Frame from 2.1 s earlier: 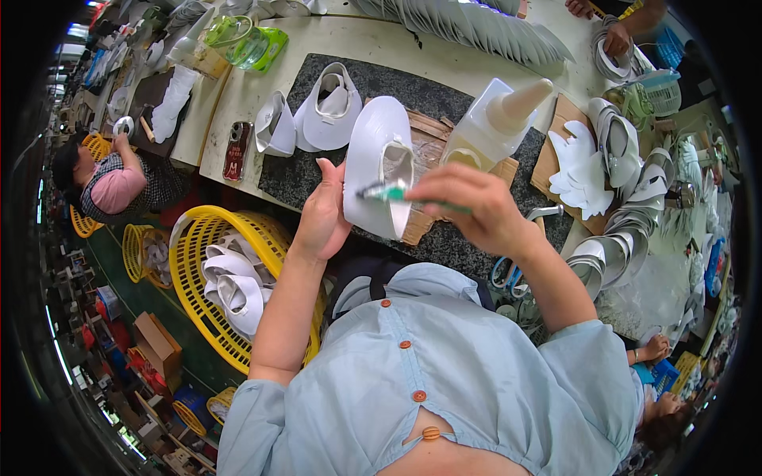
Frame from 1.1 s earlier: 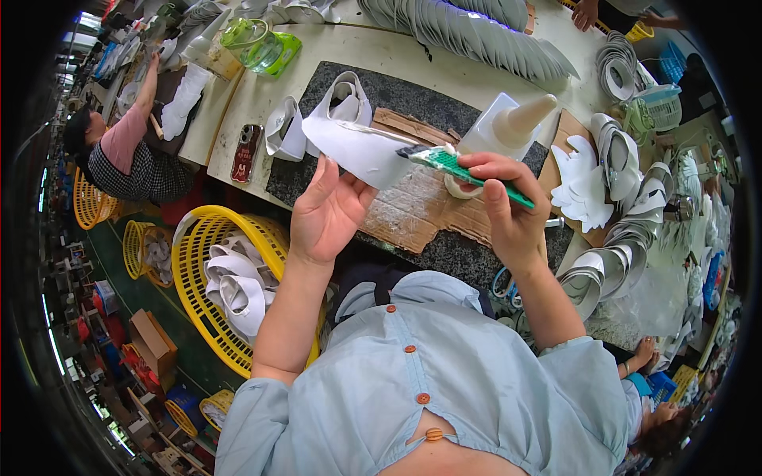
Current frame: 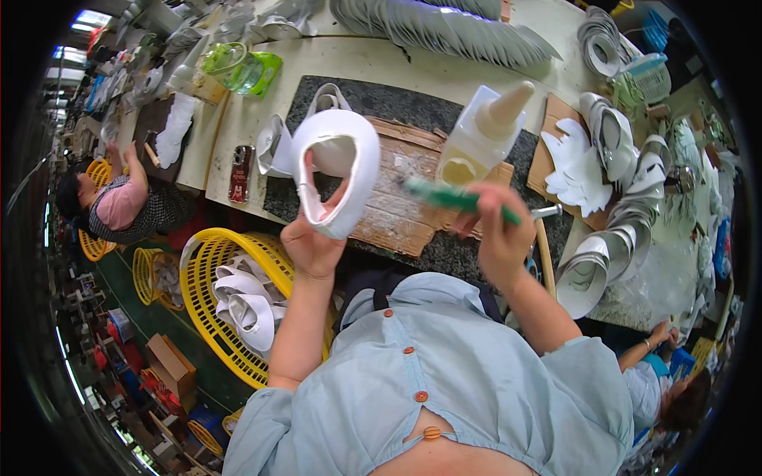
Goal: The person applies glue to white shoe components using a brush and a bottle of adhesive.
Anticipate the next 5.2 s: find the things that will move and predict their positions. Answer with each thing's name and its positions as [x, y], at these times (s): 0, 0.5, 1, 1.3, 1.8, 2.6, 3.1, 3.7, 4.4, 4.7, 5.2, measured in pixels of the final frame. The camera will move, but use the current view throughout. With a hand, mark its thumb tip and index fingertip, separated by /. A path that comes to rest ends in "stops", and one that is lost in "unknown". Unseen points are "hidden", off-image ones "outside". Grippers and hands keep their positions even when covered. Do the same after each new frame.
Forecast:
white shoe upper: [337, 170] [346, 184] [338, 177] [323, 171] [340, 154] [365, 133] [353, 154] [376, 225] [363, 198] stops
green glue brush: [458, 199] [486, 177] [453, 192] [424, 195] [448, 177] [492, 185] [394, 172] [403, 197] [441, 187] [442, 190] [441, 194]
left hand: [302, 224]/[305, 158] [301, 235]/[307, 165] [304, 223]/[306, 155] [310, 222]/[299, 158] [323, 187]/[305, 140] [346, 168]/[346, 159] [344, 192]/[346, 184] [348, 220]/[357, 212] [343, 193]/[330, 172] [345, 205]/[347, 188] [343, 222]/[345, 217]
right hand: [475, 200]/[467, 190] [515, 165]/[497, 170] [476, 182]/[452, 184] [465, 185]/[442, 195] [463, 163]/[456, 173] [498, 180]/[495, 183] [388, 172]/[386, 165] [404, 196]/[400, 192] [447, 186]/[446, 182] stops

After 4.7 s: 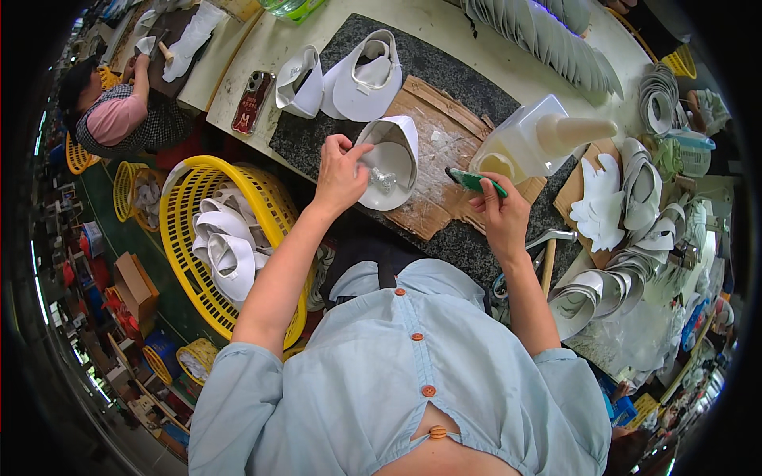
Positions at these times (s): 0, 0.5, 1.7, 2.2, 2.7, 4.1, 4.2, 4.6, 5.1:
white shoe upper: [387, 163] [385, 163] [408, 137] [410, 140] [368, 94] [461, 176] [466, 178] [448, 161] [443, 135]
green glue brush: [476, 182] [473, 185] [448, 152] [421, 152] [469, 183] [527, 174] [502, 175] [574, 177] [472, 209]
left hand: [362, 164]/[370, 146] [355, 181]/[359, 176] [380, 148]/[388, 127] [379, 146]/[382, 125] [322, 109]/[317, 78] [408, 197]/[425, 147] [409, 199]/[425, 148] [382, 189]/[394, 129] [393, 171]/[396, 111]
right hand: [482, 183]/[481, 178] [483, 185]/[480, 180] [460, 152]/[460, 144] [437, 147]/[435, 141] [477, 192]/[479, 183] [540, 192]/[535, 167] [534, 197]/[524, 175] [600, 201]/[587, 185] [484, 229]/[489, 211]

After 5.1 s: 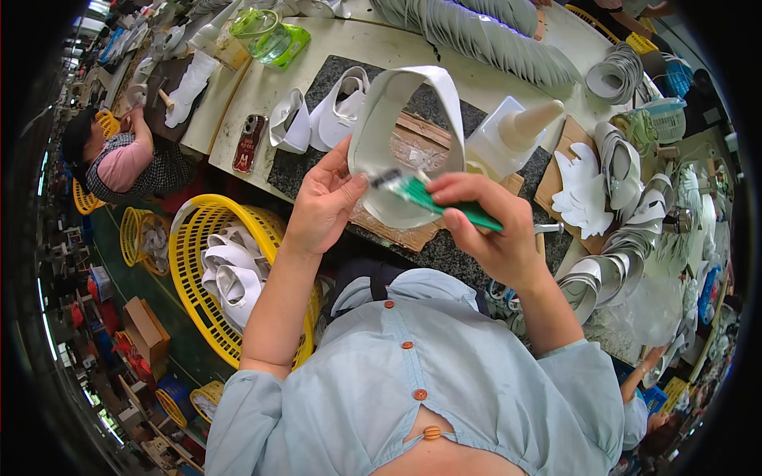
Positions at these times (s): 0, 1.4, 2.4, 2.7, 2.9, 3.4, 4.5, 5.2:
white shoe upper: [406, 145] [365, 177] [185, 287] [195, 311] [207, 328] [243, 326] hidden hidden
white shoe upper: [289, 121] [289, 121] [289, 121] [289, 121] [289, 121] [289, 121] [285, 114] [311, 172]
green glue brush: [435, 199] [375, 195] [398, 205] [409, 199] [407, 199] [402, 204] [430, 179] [507, 192]
left hand: [367, 181]/[366, 132] [342, 205]/[338, 159] [187, 311]/[174, 298] [193, 332]/[176, 321] [207, 347]/[197, 340] [270, 333]/[264, 328] [307, 126]/[297, 122] [271, 184]/[278, 171]
right hand: [448, 214]/[450, 198] [416, 181]/[404, 174] [427, 177]/[420, 180] [440, 170]/[434, 177] [437, 171]/[431, 178] [432, 176]/[426, 184] [455, 165]/[446, 172] [512, 191]/[507, 192]

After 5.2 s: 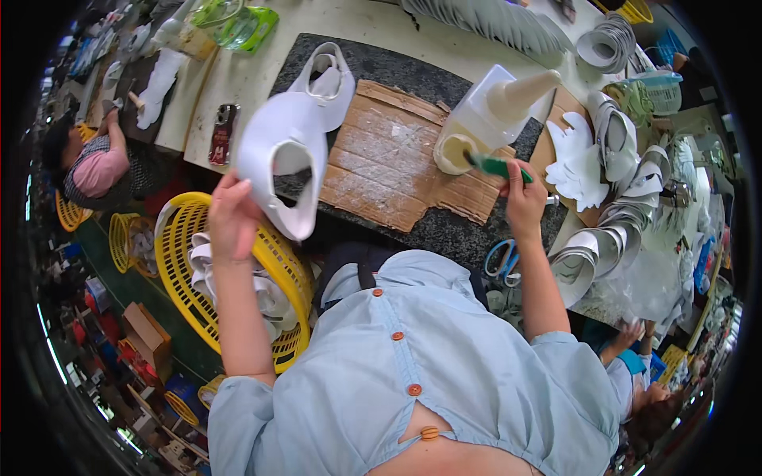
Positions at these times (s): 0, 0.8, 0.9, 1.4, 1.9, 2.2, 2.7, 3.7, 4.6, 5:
white shoe upper: [283, 162] [372, 183] [374, 181] [374, 154] [364, 149] [364, 142] [349, 134] [381, 135] [410, 133] [426, 132]
green glue brush: [498, 167] [426, 157] [425, 157] [427, 127] [460, 165] [458, 183] [498, 175] [461, 192] stops
blue-handled scissors: [505, 259] [505, 259] [505, 259] [505, 259] [505, 259] [505, 259] [505, 259] [514, 259] [517, 215] [508, 222]
left hand: [242, 179]/[249, 164] [323, 186]/[330, 167] [332, 185]/[334, 170] [349, 166]/[360, 146] [330, 151]/[350, 128] [316, 144]/[360, 119] [315, 159]/[328, 120] [354, 158]/[354, 117] unknown
right hand: [503, 165]/[498, 166] [454, 155]/[440, 142] [455, 145]/[443, 133] [454, 126]/[430, 119] [455, 170]/[451, 161] [454, 185]/[455, 172] [489, 184]/[489, 171] [503, 260]/[523, 252] [498, 235]/[527, 211] [484, 241]/[494, 237]

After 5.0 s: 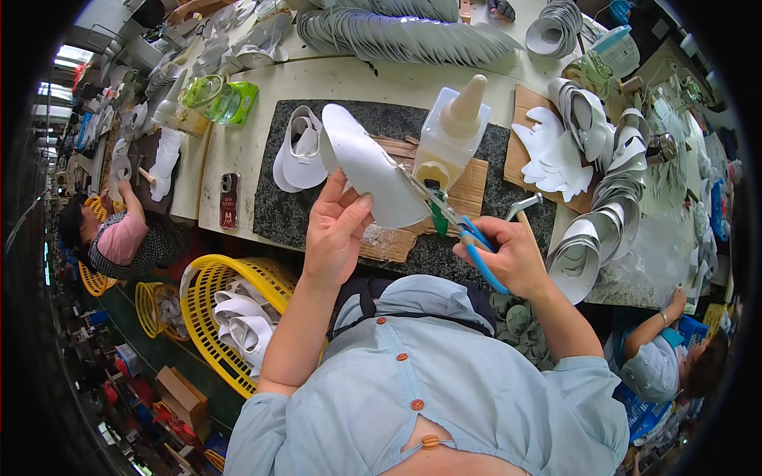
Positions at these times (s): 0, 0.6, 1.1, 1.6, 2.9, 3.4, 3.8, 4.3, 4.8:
white shoe upper: [371, 168] [376, 169] [389, 175] [346, 193] [322, 204] [335, 200] [343, 187] [344, 178] [329, 156]
green glue brush: [438, 214] [438, 214] [438, 214] [438, 214] [484, 189] [448, 186] [430, 148] [410, 166] [394, 128]
blue-handled scissors: [460, 225] [463, 217] [522, 224] [519, 250] [482, 260] stops
left hand: [367, 201]/[361, 158] [371, 204]/[366, 159] [374, 207]/[373, 165] [328, 216]/[324, 179] [331, 239]/[306, 186] [330, 224]/[319, 185] [336, 204]/[330, 173] [329, 187]/[332, 160] [294, 157]/[324, 143]
right hand: [457, 250]/[469, 245] [460, 244]/[480, 221] [503, 231]/[504, 239] [512, 257]/[526, 253] [477, 201]/[479, 184] [458, 184]/[455, 173] [454, 137]/[440, 137] [415, 155]/[420, 153] [397, 128]/[398, 118]

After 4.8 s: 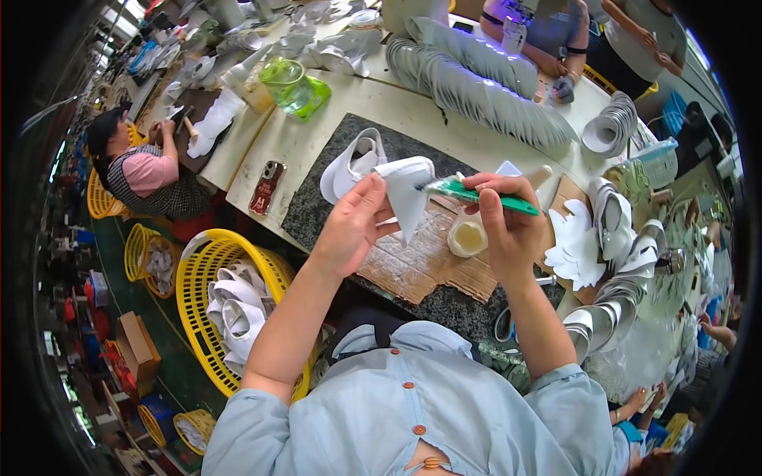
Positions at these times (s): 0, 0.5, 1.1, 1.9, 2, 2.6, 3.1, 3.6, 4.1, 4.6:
white shoe upper: [405, 193] [406, 190] [411, 199] [403, 207] [402, 211] [384, 197] [370, 179] [349, 200] [330, 251] [348, 251]
green glue brush: [479, 195] [466, 223] [460, 208] [441, 201] [444, 238] [490, 244] [419, 151] [512, 241] [491, 250] [406, 233]
left hand: [375, 182]/[403, 179] [357, 170]/[398, 164] [368, 210]/[397, 194] [378, 221]/[382, 181] [368, 219]/[374, 185] [351, 209]/[355, 183] [349, 191]/[358, 171] [319, 199]/[325, 176] [306, 230]/[316, 218] [337, 227]/[344, 228]
right hand: [479, 195]/[480, 186] [482, 205]/[481, 199] [474, 205]/[472, 205] [439, 207]/[445, 198] [441, 238]/[448, 231] [500, 232]/[495, 236] [410, 170]/[405, 143] [520, 232]/[519, 234] [495, 248]/[494, 250] [408, 233]/[409, 232]

